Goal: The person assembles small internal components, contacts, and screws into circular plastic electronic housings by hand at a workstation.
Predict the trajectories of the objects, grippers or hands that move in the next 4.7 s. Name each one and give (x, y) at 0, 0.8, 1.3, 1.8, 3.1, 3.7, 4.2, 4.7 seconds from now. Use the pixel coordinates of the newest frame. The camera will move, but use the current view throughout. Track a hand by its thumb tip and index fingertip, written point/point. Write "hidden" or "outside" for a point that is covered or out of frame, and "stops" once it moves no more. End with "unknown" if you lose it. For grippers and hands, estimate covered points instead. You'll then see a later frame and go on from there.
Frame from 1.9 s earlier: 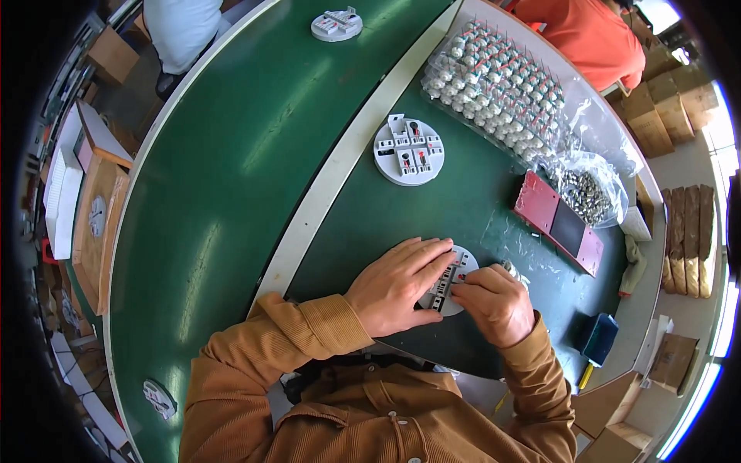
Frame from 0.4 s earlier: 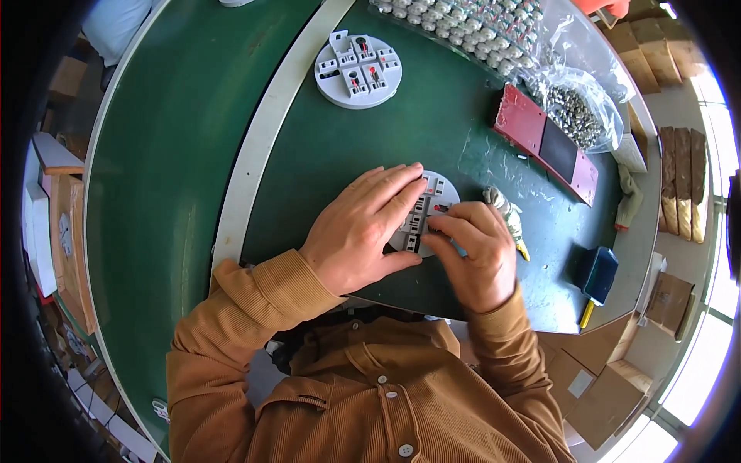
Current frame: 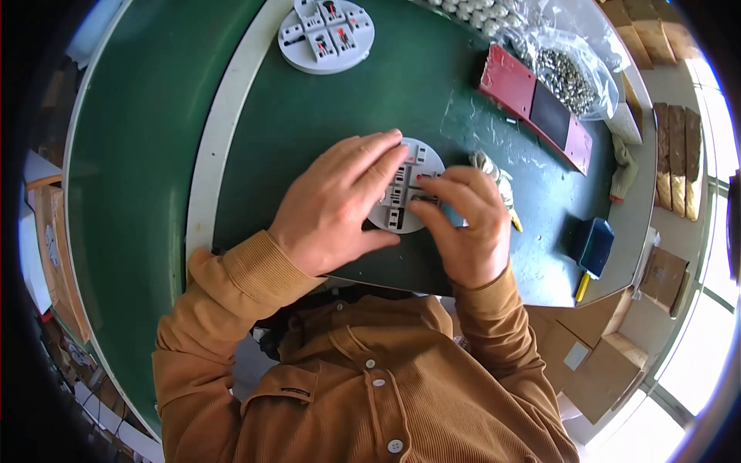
round grey plastic housing: (404, 185) (397, 175) (403, 178) (402, 179) (390, 160) (391, 150) (389, 150) (398, 151)
left hand: (384, 230)/(409, 150) (380, 225)/(405, 138) (376, 220)/(407, 129) (376, 220)/(409, 128) (339, 141)/(346, 114) (340, 125)/(347, 105) (337, 129)/(345, 109) (344, 126)/(352, 109)
right hand: (418, 210)/(424, 187) (436, 210)/(434, 180) (416, 200)/(413, 192) (415, 203)/(415, 193) (442, 132)/(413, 126) (460, 127)/(422, 117) (460, 128)/(420, 118) (469, 132)/(427, 120)

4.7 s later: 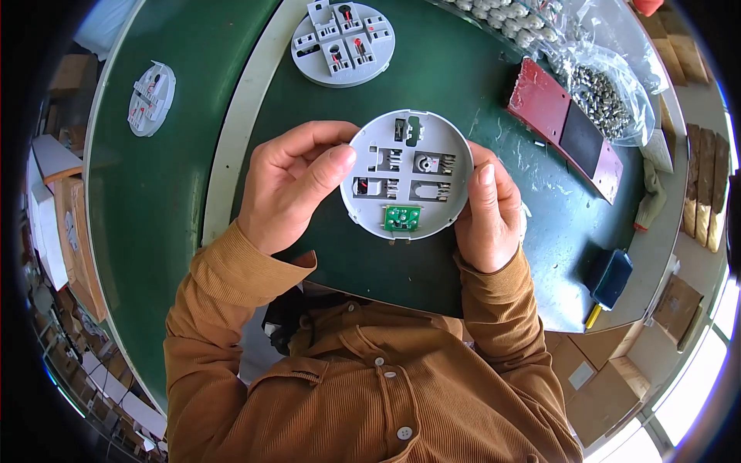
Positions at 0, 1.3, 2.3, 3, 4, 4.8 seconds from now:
round grey plastic housing: (406, 175) (154, 71) (164, 96) stops
round grey plastic housing: (152, 98) hidden (327, 188) (412, 260) (386, 213) (386, 209)
small white component with wires: hidden hidden hidden hidden (436, 219) (366, 221)
left hand: (348, 159)/(358, 137) (153, 101)/(152, 74) (264, 181)/(268, 165) (399, 254)/(408, 242) (361, 247)/(364, 163) (358, 242)/(369, 206)
right hand: (476, 166)/(437, 146) (464, 207)/(436, 189) (467, 136)/(453, 105) outside (426, 231)/(420, 200) (375, 261)/(387, 177)

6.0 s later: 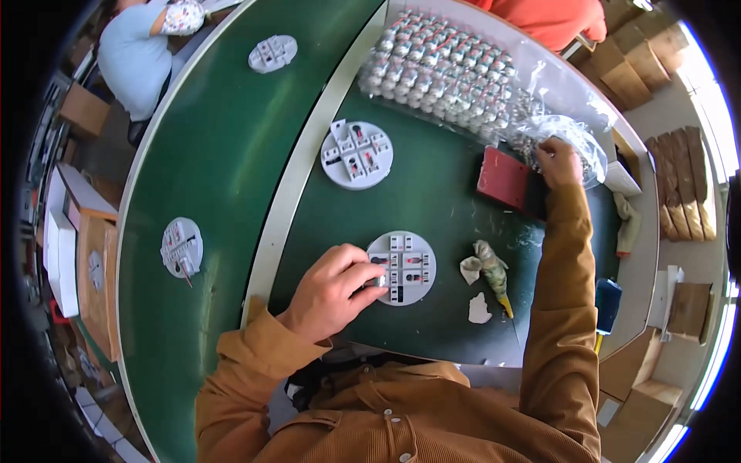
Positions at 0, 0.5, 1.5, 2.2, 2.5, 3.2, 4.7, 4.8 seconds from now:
cloth-wrapped tool with yellow tip: (493, 272) (493, 272) (493, 272) (485, 270) (388, 281) (453, 270) (420, 292) (419, 292)
left hand: (375, 287)/(377, 276) (375, 280)/(377, 267) (375, 280)/(377, 270) (372, 280)/(373, 269) (365, 280)/(374, 264) (389, 282)/(397, 263) (393, 283)/(396, 275) (393, 284)/(395, 276)
right hand: (534, 151)/(537, 148) (415, 274)/(406, 265) (413, 278)/(408, 269) (461, 279)/(473, 248) (394, 294)/(380, 272) (442, 279)/(444, 251) (419, 296)/(408, 273) (417, 297)/(407, 274)

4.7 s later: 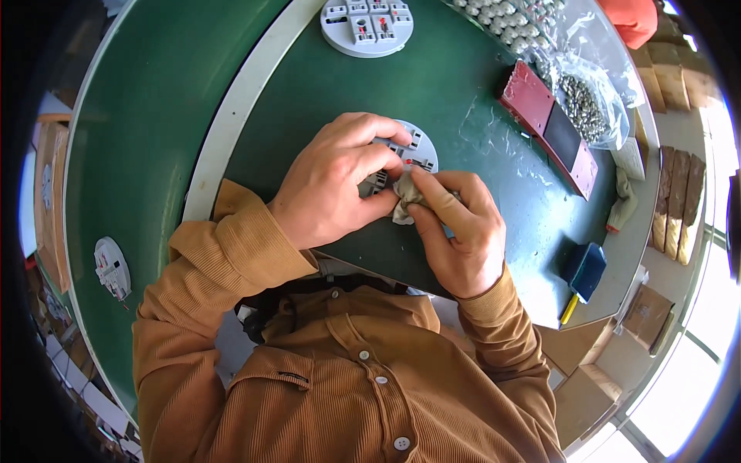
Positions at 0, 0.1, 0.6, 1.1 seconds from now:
round grey plastic housing: (396, 164) (398, 160) (404, 179) (393, 166)
cloth-wrapped tool with yellow tip: (425, 201) (424, 200) (427, 224) (485, 176)
left hand: (385, 185)/(394, 172) (385, 186)/(393, 174) (391, 208)/(400, 188) (391, 188)/(391, 179)
right hand: (417, 208)/(411, 172) (416, 208)/(411, 172) (423, 231)/(410, 195) (477, 179)/(485, 147)

